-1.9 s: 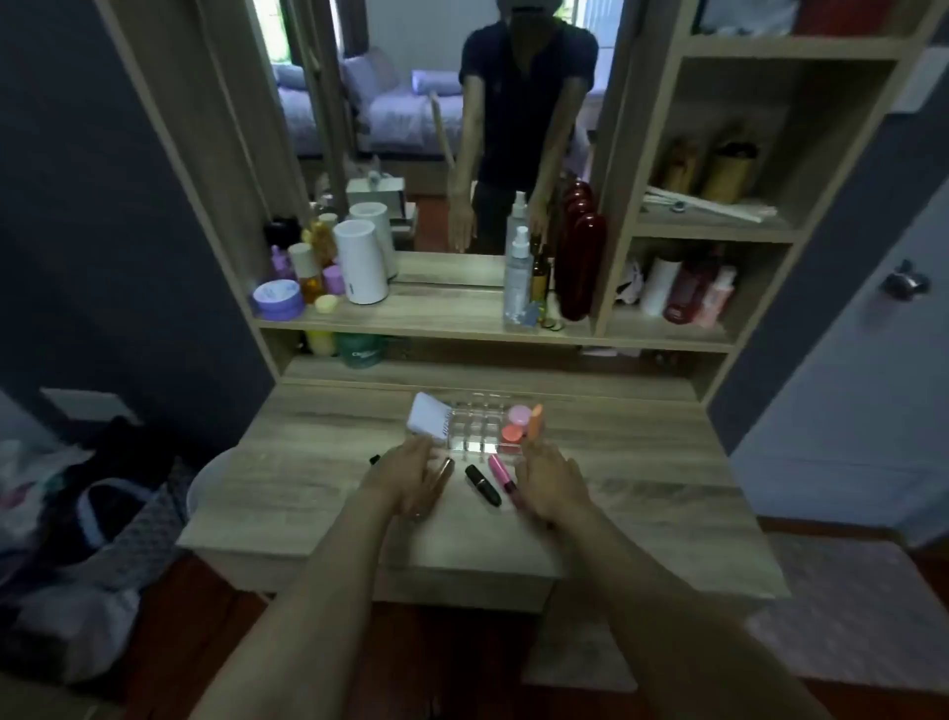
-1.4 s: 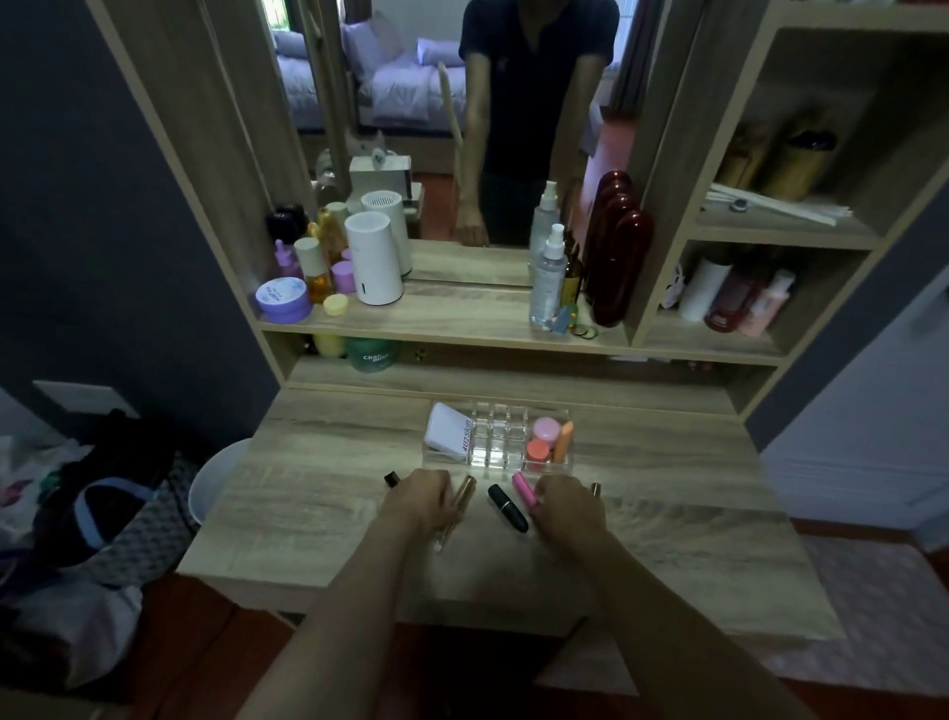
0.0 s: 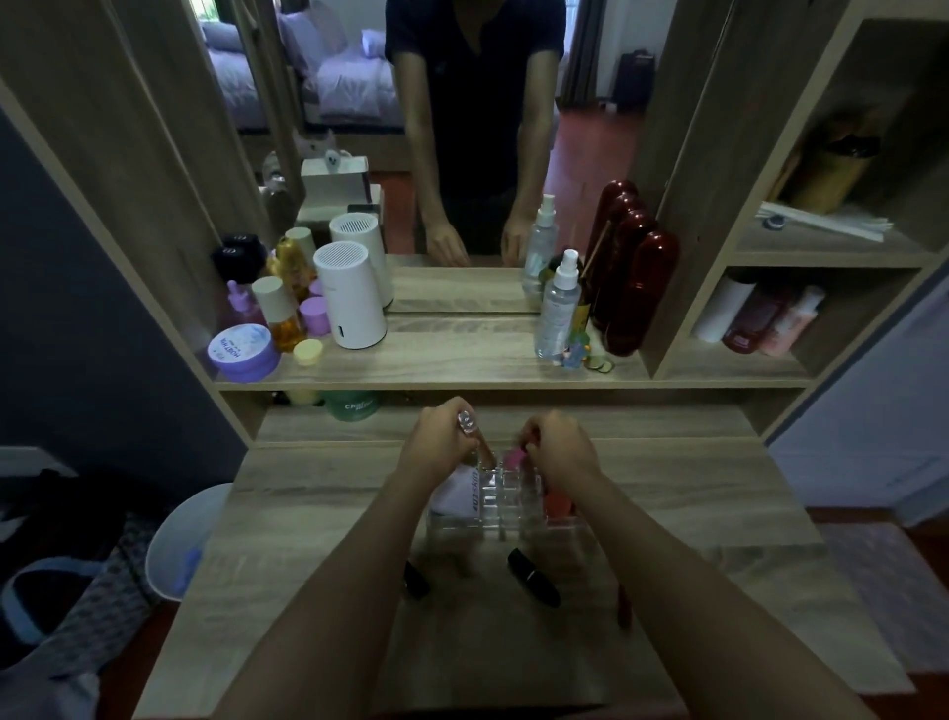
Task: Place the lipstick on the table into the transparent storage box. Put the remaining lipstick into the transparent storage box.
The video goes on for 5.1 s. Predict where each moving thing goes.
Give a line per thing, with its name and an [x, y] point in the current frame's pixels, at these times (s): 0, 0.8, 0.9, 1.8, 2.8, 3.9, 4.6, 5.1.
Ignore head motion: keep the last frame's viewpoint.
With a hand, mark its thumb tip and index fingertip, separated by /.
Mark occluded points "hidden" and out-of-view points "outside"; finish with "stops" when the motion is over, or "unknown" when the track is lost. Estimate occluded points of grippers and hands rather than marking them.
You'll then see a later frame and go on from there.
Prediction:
beige lip gloss with silver cap: [476, 439] [493, 448] stops
slim reddish-brown lip gloss: [624, 606] [624, 606] [624, 606] [667, 508] [527, 449] [536, 450] stops
black rectangular lipstick: [414, 580] [414, 580] [414, 580] [414, 580] [402, 573] [468, 505] [483, 471] [485, 478]
black rounded lipstick: [534, 578] [534, 578] [534, 578] [534, 578] [534, 578] [534, 578] [534, 560] [527, 468]
left hand: [470, 440]/[473, 425] [493, 451]/[497, 433] [494, 453]/[498, 435] [462, 460]/[458, 446] [385, 553]/[399, 540] [464, 502]/[476, 496] [478, 476]/[467, 458] [487, 487]/[471, 452]
right hand: [534, 442]/[524, 438] [515, 454]/[511, 442] [525, 451]/[523, 426] [651, 496]/[664, 528] [535, 446]/[530, 441] [544, 482]/[549, 489] [534, 553]/[546, 554] [525, 465]/[521, 453]

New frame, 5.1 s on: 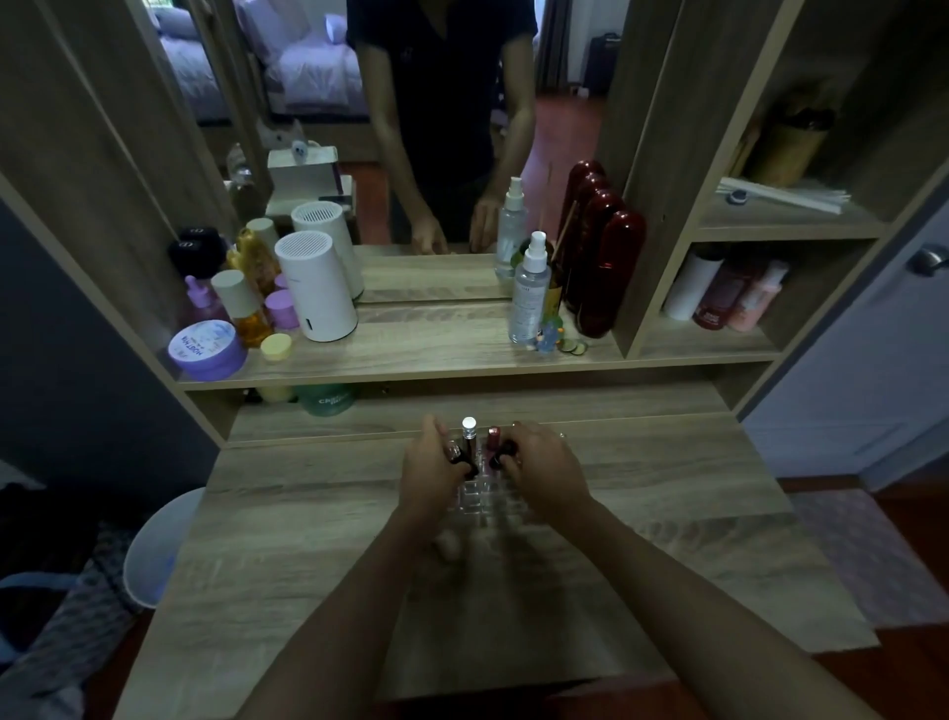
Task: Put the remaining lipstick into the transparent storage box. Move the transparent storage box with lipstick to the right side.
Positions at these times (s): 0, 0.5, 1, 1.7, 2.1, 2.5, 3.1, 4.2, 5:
transparent storage box: [485, 482] [485, 482] [485, 482] [485, 482] [485, 482] [485, 482] [485, 482] [490, 478] [561, 464]
beige lip gloss with silver cap: [470, 436] [470, 436] [470, 436] [470, 436] [470, 436] [470, 436] [470, 436] [469, 436] [539, 429]
pink lip gloss tube: [494, 439] [494, 439] [494, 439] [494, 439] [494, 439] [494, 439] [494, 439] [490, 440] [558, 432]
slim reddish-brown lip gloss: [516, 428] [516, 428] [516, 428] [516, 428] [516, 428] [516, 428] [516, 428] [514, 439] [588, 430]
black rectangular lipstick: [463, 465] [467, 461] [469, 464] [469, 467] [469, 467] [469, 467] [469, 467] [471, 468] [545, 456]
black rounded lipstick: [504, 453] [491, 459] [491, 464] [490, 465] [490, 465] [490, 465] [490, 465] [490, 466] [565, 454]
left hand: [466, 474]/[448, 440] [464, 479]/[460, 449] [475, 480]/[463, 451] [472, 435]/[474, 416] [476, 437]/[475, 414] [474, 435]/[474, 408] [474, 440]/[472, 415] [403, 488]/[413, 480] [475, 472]/[478, 470]
right hand: [502, 450]/[498, 439] [498, 457]/[498, 448] [500, 458]/[496, 451] [491, 433]/[490, 423] [487, 430]/[487, 423] [505, 422]/[501, 408] [513, 425]/[512, 419] [574, 486]/[577, 510] [650, 480]/[643, 486]

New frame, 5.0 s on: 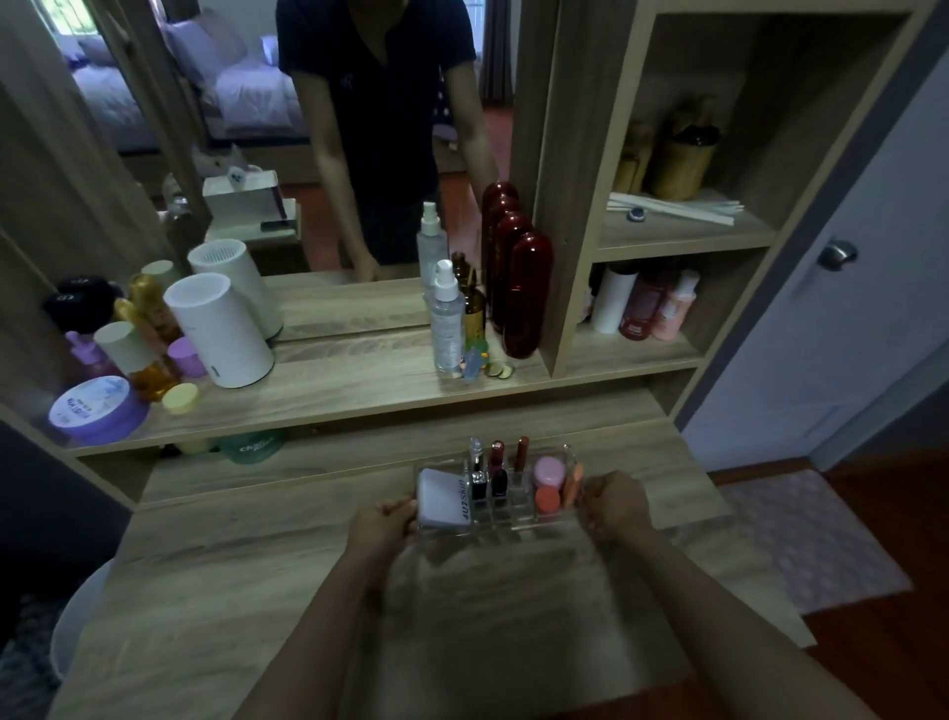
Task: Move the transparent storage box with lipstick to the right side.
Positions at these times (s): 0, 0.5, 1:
transparent storage box: [498, 491] [585, 479] [624, 471]
beige lip gloss with silver cap: [476, 456] [557, 444] [592, 435]
pink lip gloss tube: [497, 456] [577, 445] [612, 436]
slim reddish-brown lip gloss: [520, 454] [611, 443] [650, 436]
black rectangular lipstick: [479, 485] [563, 474] [599, 465]
black rounded lipstick: [500, 481] [583, 471] [619, 461]
left hand: [412, 508]/[417, 504] [497, 495]/[496, 493] [532, 481]/[527, 478]
right hand: [588, 498]/[582, 505] [666, 484]/[667, 491] [703, 476]/[704, 490]

